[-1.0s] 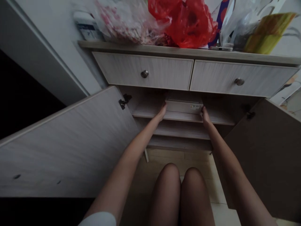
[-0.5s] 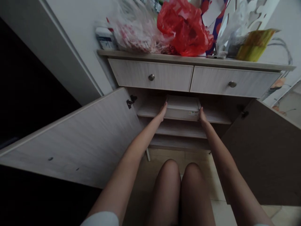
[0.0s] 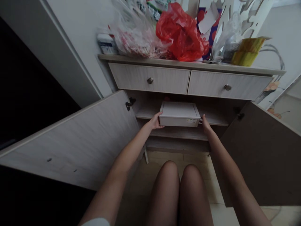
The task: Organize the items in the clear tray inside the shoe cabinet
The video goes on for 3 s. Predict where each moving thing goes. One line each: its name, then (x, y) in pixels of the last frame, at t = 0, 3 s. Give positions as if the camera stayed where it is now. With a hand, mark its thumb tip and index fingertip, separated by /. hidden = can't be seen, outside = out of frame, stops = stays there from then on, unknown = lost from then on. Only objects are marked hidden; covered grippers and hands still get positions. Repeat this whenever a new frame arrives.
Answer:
white rectangular box: (180, 114) (159, 109)
left hand: (163, 112)/(166, 117) (158, 114)/(147, 105)
right hand: (203, 112)/(195, 116) (200, 118)/(201, 112)

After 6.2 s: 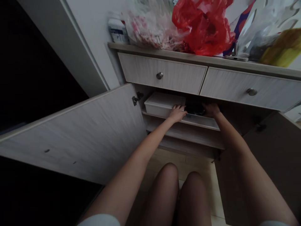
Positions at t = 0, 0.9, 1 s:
black bundled item: (198, 109) (232, 119) (232, 119)
right hand: (203, 113)/(201, 103) (222, 121)/(236, 115) (222, 119)/(235, 114)

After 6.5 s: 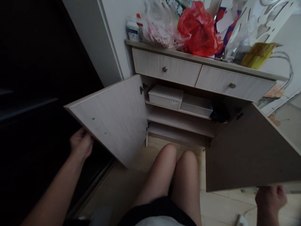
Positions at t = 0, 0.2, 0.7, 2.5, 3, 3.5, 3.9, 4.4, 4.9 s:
light wood cabinet door: (118, 118) (121, 119) (123, 121) (123, 119) (127, 120) (147, 119) (158, 114) (162, 111) (163, 109)
light wood cabinet door: (248, 154) (247, 153) (246, 153) (247, 153) (247, 153) (239, 148) (221, 128) (214, 120) (214, 119)
left hand: (98, 123)/(90, 128) (103, 126)/(96, 128) (107, 129)/(102, 129) (107, 129)/(102, 130) (112, 132)/(109, 131) (145, 131)/(142, 130) (167, 124)/(166, 124) (183, 113)/(182, 113) (184, 109)/(184, 109)
right hand: (269, 176)/(271, 185) (264, 174)/(265, 184) (264, 175)/(265, 186) (208, 117)/(208, 119) unknown

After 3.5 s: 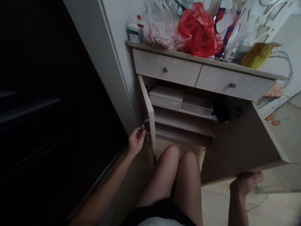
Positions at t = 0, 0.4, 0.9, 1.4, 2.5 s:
light wood cabinet door: (148, 119) (159, 114) (163, 111) (163, 109) (164, 107)
light wood cabinet door: (240, 148) (222, 127) (214, 120) (214, 119) (215, 117)
left hand: (146, 131)/(143, 130) (168, 124)/(167, 124) (183, 113)/(183, 113) (185, 109)/(185, 109) (185, 107)/(185, 106)
right hand: (256, 174)/(249, 159) (211, 138)/(208, 138) (192, 112)/(192, 113) (191, 109)/(192, 109) (191, 108)/(193, 107)

